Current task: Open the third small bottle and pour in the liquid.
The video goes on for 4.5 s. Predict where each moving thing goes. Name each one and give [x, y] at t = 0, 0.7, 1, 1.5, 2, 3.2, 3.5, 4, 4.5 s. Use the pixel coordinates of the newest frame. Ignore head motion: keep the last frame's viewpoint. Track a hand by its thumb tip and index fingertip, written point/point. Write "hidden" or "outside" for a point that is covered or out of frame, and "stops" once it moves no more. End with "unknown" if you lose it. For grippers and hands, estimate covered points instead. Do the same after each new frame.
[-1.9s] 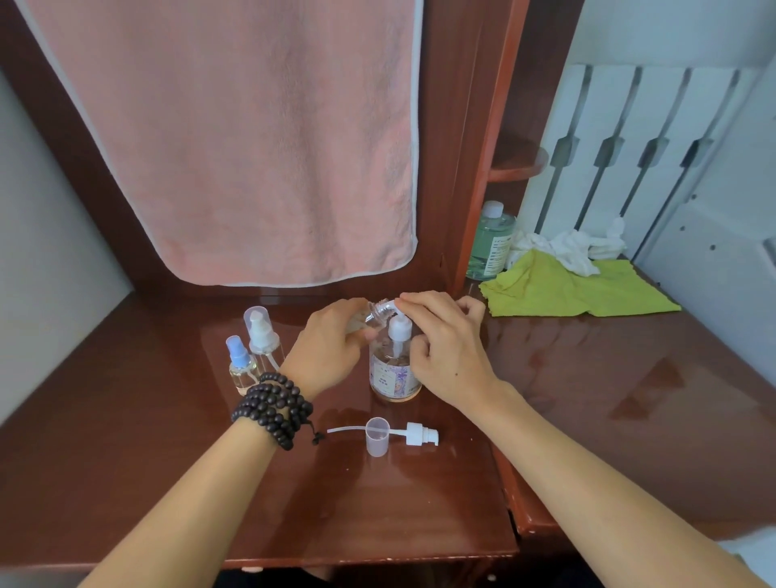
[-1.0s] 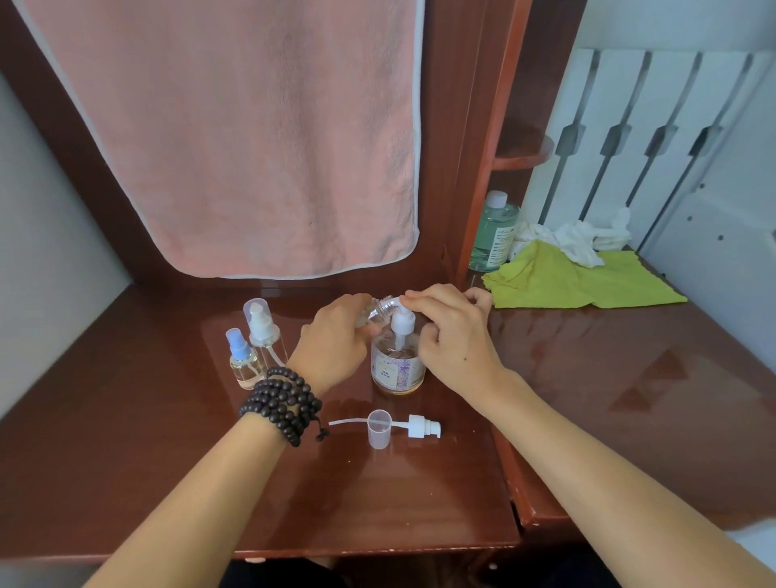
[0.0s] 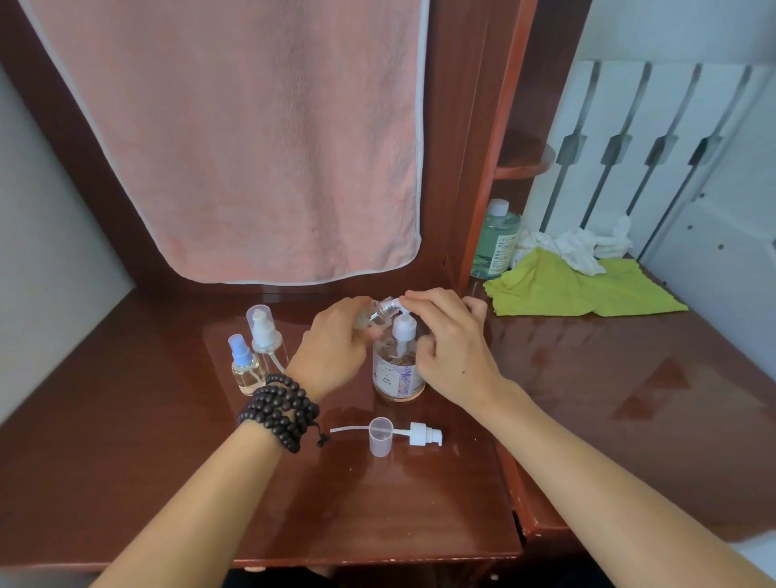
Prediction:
small clear bottle: [371, 318] [372, 323] [370, 316] [372, 316] [371, 318] [370, 317] [370, 321] [368, 319] [348, 340]
left hand: [374, 327]/[379, 305] [377, 334]/[383, 320] [375, 326]/[380, 313] [377, 325]/[381, 310] [376, 327]/[382, 312] [375, 327]/[380, 306] [377, 329]/[382, 308] [374, 330]/[375, 312] [358, 335]/[357, 312]

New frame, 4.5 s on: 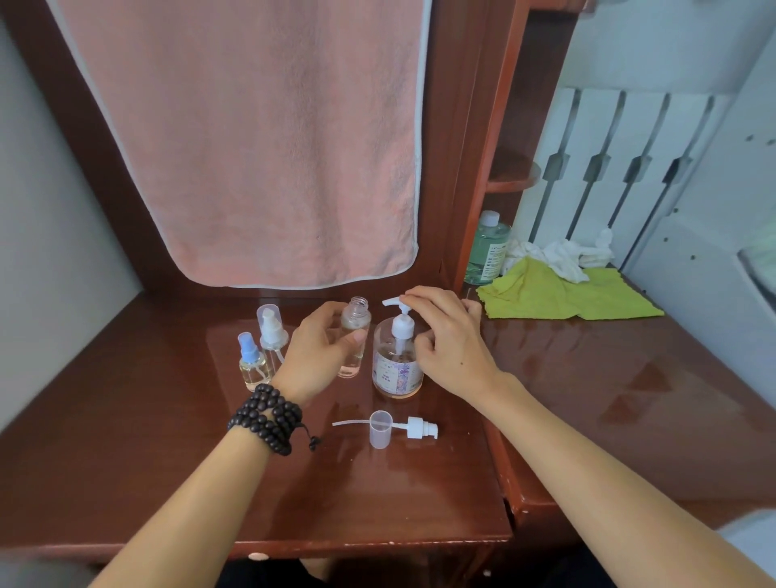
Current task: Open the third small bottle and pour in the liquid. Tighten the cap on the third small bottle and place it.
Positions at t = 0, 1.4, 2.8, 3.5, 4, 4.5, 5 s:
small clear bottle: [353, 337] [315, 371] [353, 390] [356, 383] [360, 377] [358, 368] [351, 363]
white pump head with tube: [415, 427] [444, 338] [382, 344] [382, 343] [383, 349] [385, 343] [377, 339]
left hand: [362, 332]/[362, 311] [328, 366]/[324, 341] [384, 384]/[375, 356] [386, 381]/[377, 352] [389, 383]/[382, 350] [387, 378]/[380, 346] [379, 372]/[375, 345]
right hand: [435, 336]/[405, 302] [452, 349]/[446, 337] [377, 364]/[378, 333] [387, 355]/[381, 330] [370, 339]/[411, 349] [395, 354]/[381, 341] [380, 346]/[377, 346]

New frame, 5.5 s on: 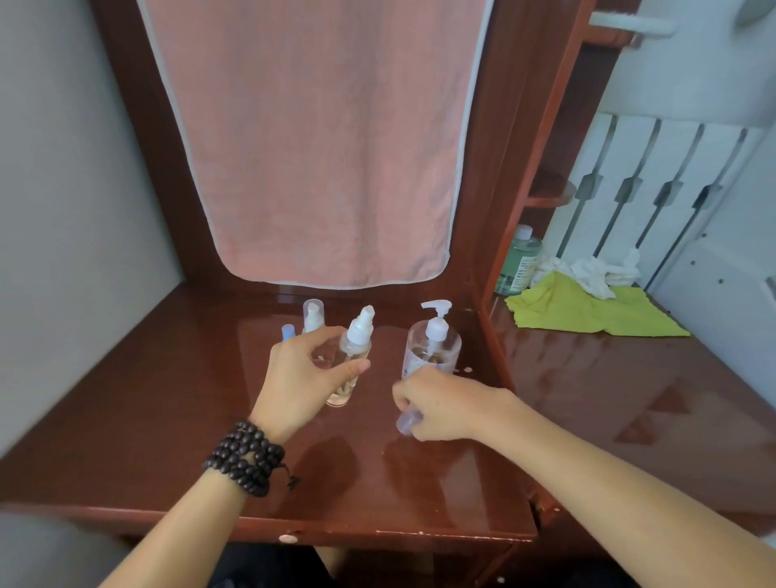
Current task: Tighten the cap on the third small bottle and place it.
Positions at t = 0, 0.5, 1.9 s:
small clear bottle: [347, 371] [362, 375] [339, 360]
white pump head with tube: [360, 329] [379, 331] [339, 332]
translucent plastic cap: [407, 422] [396, 300] [338, 316]
left hand: [366, 361]/[359, 343] [386, 365]/[378, 345] [281, 350]/[282, 326]
right hand: [419, 421]/[417, 415] [393, 307]/[392, 281] [340, 325]/[338, 309]

